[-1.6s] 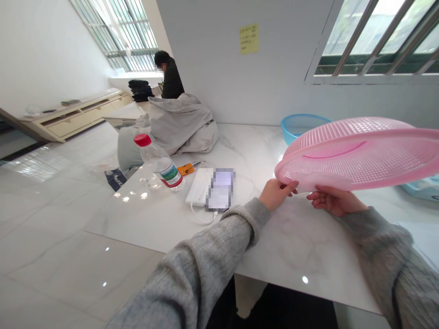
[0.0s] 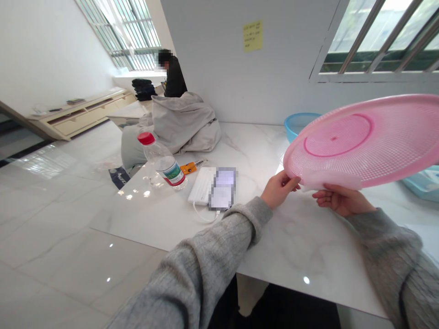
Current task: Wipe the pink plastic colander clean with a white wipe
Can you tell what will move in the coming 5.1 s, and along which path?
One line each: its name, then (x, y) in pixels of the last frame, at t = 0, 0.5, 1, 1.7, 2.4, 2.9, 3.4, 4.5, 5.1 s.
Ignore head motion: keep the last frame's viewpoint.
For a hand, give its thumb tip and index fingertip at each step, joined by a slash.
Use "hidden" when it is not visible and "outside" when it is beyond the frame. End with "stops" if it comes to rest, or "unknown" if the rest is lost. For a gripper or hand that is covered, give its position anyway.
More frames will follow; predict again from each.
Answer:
pink plastic colander: (364, 142) (375, 137) (378, 137) (378, 138) (376, 133) (377, 137) (376, 139) (358, 153) (358, 155)
white wipe: (327, 181) (310, 183) (312, 190) (309, 180) (308, 185) (312, 181) (316, 183) (325, 182) (325, 182)
left hand: (304, 179)/(298, 181) (308, 196)/(302, 166) (312, 194)/(309, 192) (295, 183)/(298, 180) (310, 190)/(307, 190) (303, 181)/(302, 189) (301, 181)/(304, 173) (287, 163)/(286, 172) (294, 169)/(293, 168)
right hand: (323, 186)/(318, 190) (324, 189)/(323, 195) (327, 189)/(330, 196) (327, 187)/(332, 196) (323, 185)/(327, 193) (320, 184)/(307, 187) (316, 184)/(308, 184) (316, 183)/(310, 174) (314, 183)/(304, 173)

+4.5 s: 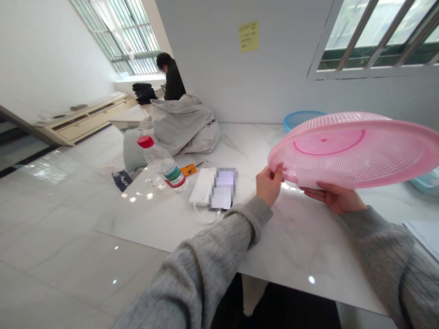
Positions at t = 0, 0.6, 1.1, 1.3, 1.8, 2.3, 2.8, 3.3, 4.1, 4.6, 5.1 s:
pink plastic colander: (355, 150) (355, 152) (355, 149) (356, 153) (353, 159) (357, 155) (358, 151) (361, 148) (361, 156) (361, 157) (361, 161)
left hand: (284, 162)/(284, 171) (291, 168)/(291, 167) (295, 170)/(294, 172) (283, 161)/(283, 166) (287, 167)/(285, 170) (298, 174)/(293, 177) (300, 177)/(296, 177) (309, 180)/(303, 175) (306, 186)/(294, 184) (314, 183)/(299, 196) (309, 184)/(302, 200)
right hand: (315, 181)/(309, 172) (312, 181)/(303, 172) (312, 181)/(303, 172) (318, 179)/(313, 171) (318, 179)/(316, 167) (314, 183)/(309, 173) (313, 184)/(307, 176) (315, 181)/(308, 173) (315, 182)/(307, 173) (315, 182)/(306, 176) (316, 183)/(303, 181)

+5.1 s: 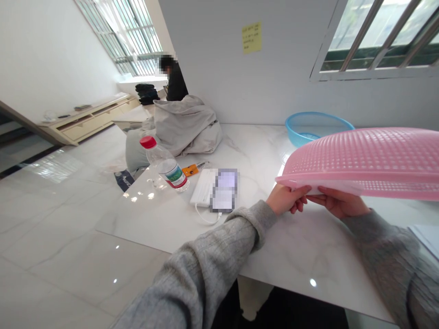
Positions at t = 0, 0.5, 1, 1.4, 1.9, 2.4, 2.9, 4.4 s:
pink plastic colander: (365, 164) (369, 153) (372, 150) (373, 148) (377, 145) (378, 139) (372, 141) (371, 140)
white wipe: (322, 189) (326, 183) (328, 180) (323, 180) (326, 180) (322, 182) (326, 183) (320, 184)
left hand: (312, 186)/(304, 202) (309, 185)/(306, 202) (301, 178)/(303, 192) (290, 173)/(292, 181) (302, 184)/(299, 173) (295, 177)/(294, 176) (307, 189)/(307, 181) (313, 193)/(309, 186)
right hand: (318, 186)/(306, 183) (321, 184)/(315, 178) (325, 182)/(322, 171) (327, 180)/(326, 170) (327, 180)/(326, 171) (328, 181)/(326, 173) (326, 182)/(322, 174) (322, 183)/(315, 176)

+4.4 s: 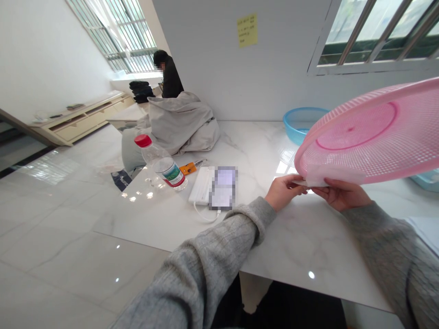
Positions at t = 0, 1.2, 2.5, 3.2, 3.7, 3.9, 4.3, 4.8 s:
pink plastic colander: (370, 133) (367, 137) (363, 150) (364, 157) (373, 132) (374, 125) (376, 134) (377, 127)
left hand: (313, 188)/(308, 181) (311, 180)/(310, 188) (304, 179)/(304, 186) (307, 177)/(307, 185) (315, 191)/(313, 181) (311, 189)/(315, 183) (311, 190)/(315, 187) (311, 187)/(316, 189)
right hand: (321, 177)/(314, 171) (322, 177)/(318, 173) (317, 181)/(311, 171) (321, 179)/(316, 174) (328, 175)/(326, 170) (327, 177)/(322, 173) stops

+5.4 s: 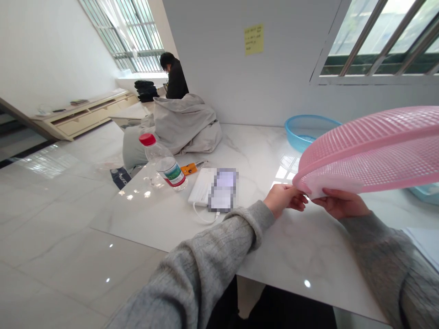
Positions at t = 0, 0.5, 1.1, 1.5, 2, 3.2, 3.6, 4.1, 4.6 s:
pink plastic colander: (370, 151) (374, 152) (375, 163) (374, 153) (371, 151) (368, 157) (365, 156) (358, 165) (357, 163)
white wipe: (325, 186) (317, 196) (309, 206) (322, 199) (323, 188) (321, 190) (327, 186) (324, 189) (324, 188)
left hand: (308, 189)/(305, 197) (301, 194)/(306, 197) (310, 200)/(310, 206) (319, 199)/(311, 202) (316, 197)/(309, 196) (304, 189)/(309, 189) (311, 193)/(309, 191) (305, 182)/(306, 180) (302, 183)/(304, 180)
right hand: (321, 188)/(316, 184) (321, 191)/(315, 187) (333, 189)/(322, 192) (324, 192)/(319, 191) (324, 188)/(319, 183) (319, 188)/(312, 178) (320, 186)/(312, 174) (317, 188)/(315, 177) (318, 189)/(318, 176)

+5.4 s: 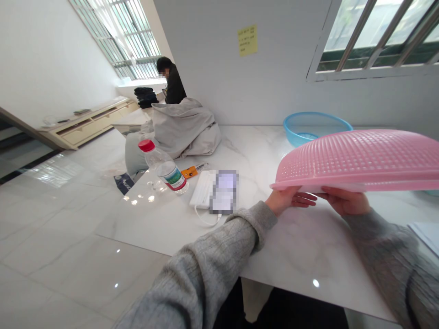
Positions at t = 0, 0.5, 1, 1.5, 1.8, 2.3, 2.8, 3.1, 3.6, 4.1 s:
pink plastic colander: (361, 162) (358, 157) (356, 156) (357, 156) (358, 160) (356, 153) (357, 154) (357, 153) (358, 152) (360, 155)
left hand: (308, 179)/(314, 189) (307, 181)/(309, 189) (305, 182)/(305, 188) (304, 182)/(302, 187) (303, 183)/(301, 191) (304, 183)/(300, 194) (305, 183)/(299, 194) (303, 183)/(298, 193) (304, 181)/(295, 192) (305, 182)/(297, 188)
right hand: (322, 186)/(322, 177) (319, 186)/(316, 176) (317, 187)/(315, 174) (316, 187)/(309, 176) (315, 188)/(302, 183) (316, 189)/(308, 185) (316, 189)/(307, 183) (316, 189)/(308, 180) (315, 187)/(308, 178) (316, 186)/(310, 176)

